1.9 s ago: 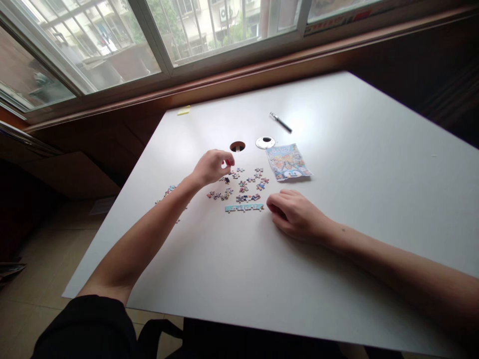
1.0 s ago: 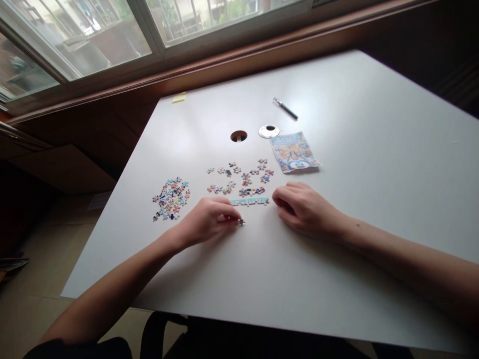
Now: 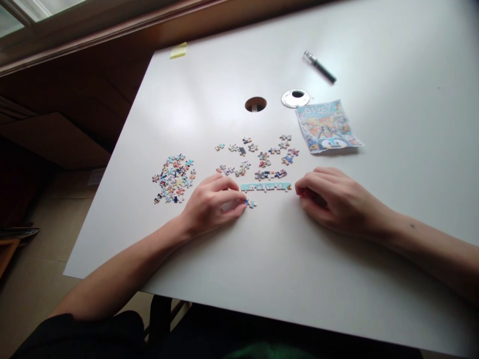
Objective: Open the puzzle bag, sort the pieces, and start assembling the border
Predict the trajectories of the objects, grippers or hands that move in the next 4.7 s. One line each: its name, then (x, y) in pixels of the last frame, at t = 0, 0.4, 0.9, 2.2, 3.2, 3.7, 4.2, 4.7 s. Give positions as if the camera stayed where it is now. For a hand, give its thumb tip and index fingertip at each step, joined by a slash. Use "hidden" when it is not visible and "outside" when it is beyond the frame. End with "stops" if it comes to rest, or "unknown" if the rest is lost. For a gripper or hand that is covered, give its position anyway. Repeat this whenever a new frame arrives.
right hand: (304, 197)/(302, 199) (304, 196)/(302, 198) (305, 196)/(299, 198) (300, 199)/(276, 191) stops

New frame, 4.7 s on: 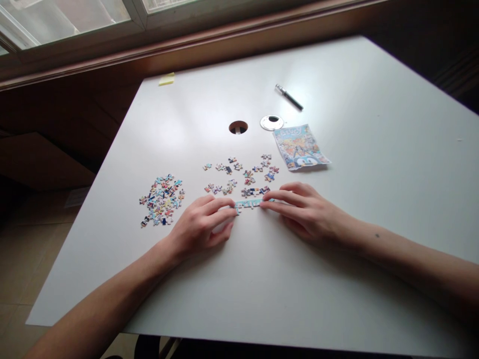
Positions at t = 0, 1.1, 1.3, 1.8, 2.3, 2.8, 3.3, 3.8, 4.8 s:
left hand: (228, 222)/(236, 217) (228, 222)/(236, 217) (228, 223)/(237, 217) (229, 222)/(238, 216) (228, 223)/(236, 217) (226, 216)/(236, 207) (220, 194)/(228, 193) (206, 173)/(212, 164) (220, 191)/(222, 190)
right hand: (283, 214)/(261, 206) (282, 213)/(261, 206) (283, 213)/(260, 206) (284, 212)/(260, 204) (283, 213)/(261, 207) (286, 213)/(261, 206) (287, 203)/(272, 191) (284, 192)/(273, 184) (280, 183)/(272, 183)

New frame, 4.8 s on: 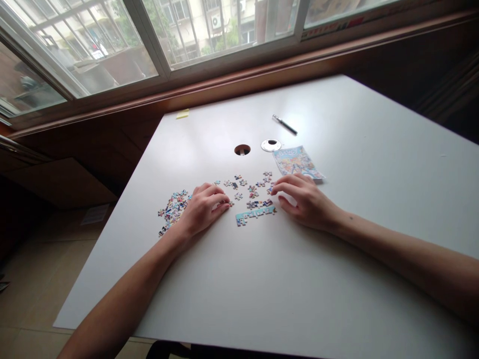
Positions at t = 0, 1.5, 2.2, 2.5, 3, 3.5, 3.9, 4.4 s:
pastel multicolored puzzle piece: hidden (242, 204) (261, 222) (261, 227) (261, 231) stops
left hand: (228, 204)/(229, 204) (245, 203)/(241, 199) (266, 224)/(258, 218) (266, 225)/(258, 222) (228, 217)/(230, 220) (237, 224)/(240, 216) (239, 225)/(241, 217) (236, 226)/(241, 223)
right hand: (281, 197)/(274, 197) (279, 199)/(273, 197) (268, 226)/(267, 219) (267, 228)/(266, 226) stops

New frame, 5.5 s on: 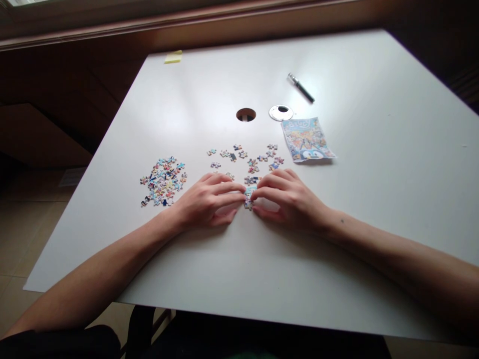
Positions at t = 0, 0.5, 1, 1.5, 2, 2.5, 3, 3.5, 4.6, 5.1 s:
pastel multicolored puzzle piece: (249, 204) (248, 205) (248, 206) (243, 206) (243, 206) (240, 207) stops
red and purple puzzle piece: (279, 160) (279, 160) (279, 160) (279, 160) (279, 160) (279, 160) (279, 160) (279, 160) (284, 162) (286, 167)
left hand: (233, 207)/(247, 200) (233, 207)/(247, 200) (234, 207)/(247, 200) (231, 208)/(240, 205) (231, 212)/(243, 209) (232, 213)/(242, 210) (226, 207)/(228, 209) (213, 216)/(213, 213) stops
right hand: (255, 205)/(254, 201) (258, 206)/(252, 205) (260, 207)/(252, 206) (278, 190)/(271, 192) (280, 195)/(272, 197) (278, 198)/(269, 199) (282, 191)/(291, 196) (295, 198)/(300, 195) (286, 166)/(284, 160) (291, 164)/(287, 165)

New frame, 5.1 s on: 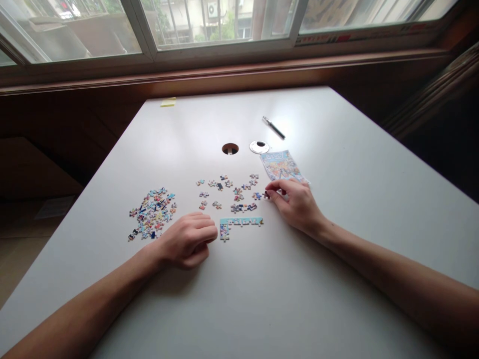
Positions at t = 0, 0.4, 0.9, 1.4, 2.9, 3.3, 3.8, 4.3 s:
left hand: (200, 246)/(201, 246) (201, 246)/(202, 246) (203, 233)/(204, 235) (212, 230)/(235, 214) (204, 210)/(210, 203) (205, 211)/(211, 208) stops
right hand: (271, 191)/(268, 192) (271, 192)/(269, 193) (273, 192)/(269, 193) (260, 212)/(247, 206) (259, 218)/(246, 211) stops

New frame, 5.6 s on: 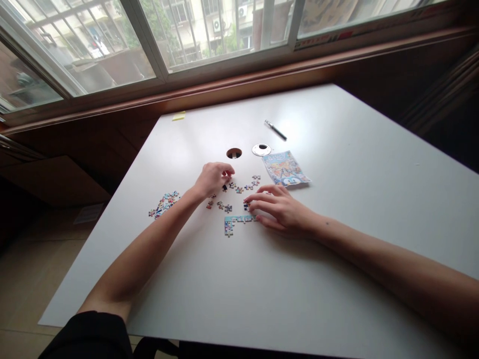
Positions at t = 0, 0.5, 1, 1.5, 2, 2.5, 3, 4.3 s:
left hand: (230, 178)/(235, 177) (227, 178)/(228, 176) (228, 178)/(228, 178) (247, 183)/(255, 182) (242, 181)/(242, 183) (244, 182)/(245, 184) (217, 183)/(219, 186) (216, 208)/(217, 211)
right hand: (260, 217)/(253, 215) (259, 216)/(253, 214) (260, 215)/(251, 213) (283, 189)/(276, 188) (283, 188)/(278, 189) (283, 189)/(278, 190) stops

